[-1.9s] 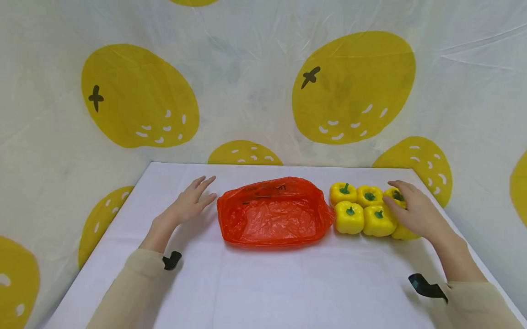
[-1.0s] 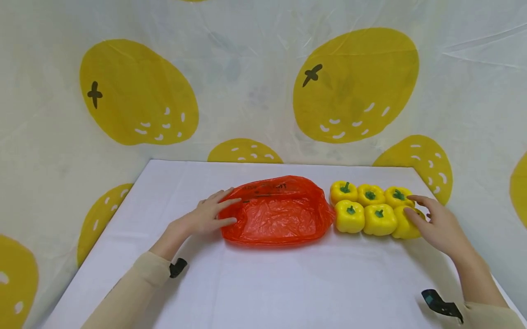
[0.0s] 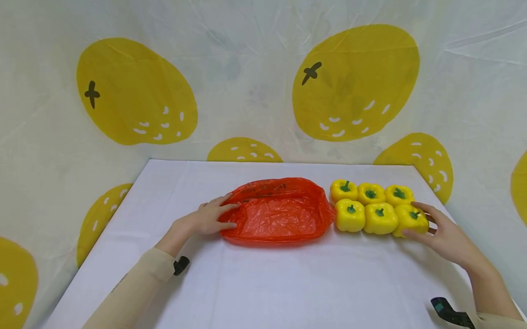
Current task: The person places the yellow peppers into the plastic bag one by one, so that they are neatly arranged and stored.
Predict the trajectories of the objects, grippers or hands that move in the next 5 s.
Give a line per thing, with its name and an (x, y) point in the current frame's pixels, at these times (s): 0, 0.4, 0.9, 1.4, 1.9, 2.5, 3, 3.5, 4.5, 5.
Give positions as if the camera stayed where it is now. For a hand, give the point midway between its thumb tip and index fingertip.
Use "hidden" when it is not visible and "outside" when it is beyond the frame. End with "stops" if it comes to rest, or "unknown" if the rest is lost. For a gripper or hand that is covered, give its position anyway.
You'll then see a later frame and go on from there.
yellow bell pepper: (410, 220) (411, 221) (412, 222) (421, 218) (427, 207) (402, 195) (378, 188) (347, 189) (301, 201) (285, 200)
right hand: (415, 217) (418, 219) (421, 220) (434, 217) (441, 206) (415, 193) (391, 190) (356, 189) (307, 200) (289, 200)

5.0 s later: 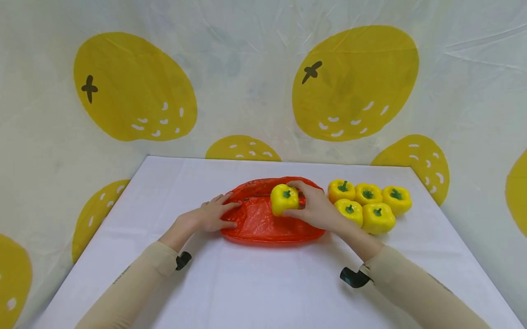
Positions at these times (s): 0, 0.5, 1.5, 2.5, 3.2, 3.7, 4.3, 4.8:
yellow bell pepper: (285, 199) (267, 198) (255, 195) stops
right hand: (289, 199) (272, 196) (260, 193) (264, 191) (278, 192) (303, 190) (346, 177) (376, 174)

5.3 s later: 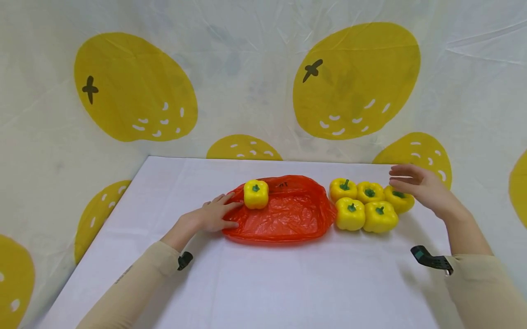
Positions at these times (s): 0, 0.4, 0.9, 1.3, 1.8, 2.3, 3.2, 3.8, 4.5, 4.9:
yellow bell pepper: (399, 198) (399, 198) (399, 198) (399, 198) (398, 196) (398, 194) (402, 175) (384, 165) (355, 166) (335, 172)
right hand: (397, 175) (410, 178) (408, 183) (400, 189) (404, 193) (406, 191) (413, 170) (393, 161) (364, 164) (344, 171)

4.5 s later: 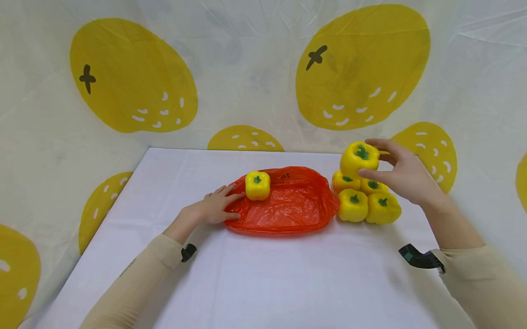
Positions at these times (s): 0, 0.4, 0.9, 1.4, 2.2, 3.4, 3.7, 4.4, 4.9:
yellow bell pepper: (360, 159) (339, 165) (317, 178) (297, 193) (273, 207) (263, 208) (259, 208) stops
right hand: (369, 156) (348, 163) (324, 176) (303, 192) (278, 205) (272, 207) (269, 207) (268, 207) (280, 207)

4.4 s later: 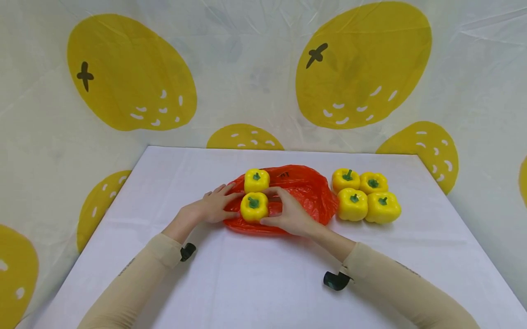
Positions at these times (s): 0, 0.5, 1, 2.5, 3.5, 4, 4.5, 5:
yellow bell pepper: (383, 207) (383, 207) (383, 207) (383, 207) (382, 206) (383, 206) (387, 205) (394, 198)
right hand: (267, 206) (280, 206) (298, 208) (391, 181) (394, 197) (393, 203) (397, 202) (405, 194)

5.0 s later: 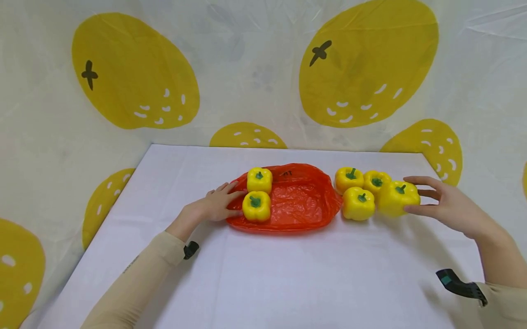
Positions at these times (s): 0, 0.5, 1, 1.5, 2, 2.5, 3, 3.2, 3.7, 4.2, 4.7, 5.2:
yellow bell pepper: (399, 197) (390, 181) (363, 169) (329, 169) (310, 175) (296, 180) (286, 184) stops
right hand: (410, 194) (403, 177) (374, 165) (339, 165) (319, 172) (304, 178) (293, 182) (290, 182) (291, 182) (295, 180) (307, 180) (322, 181)

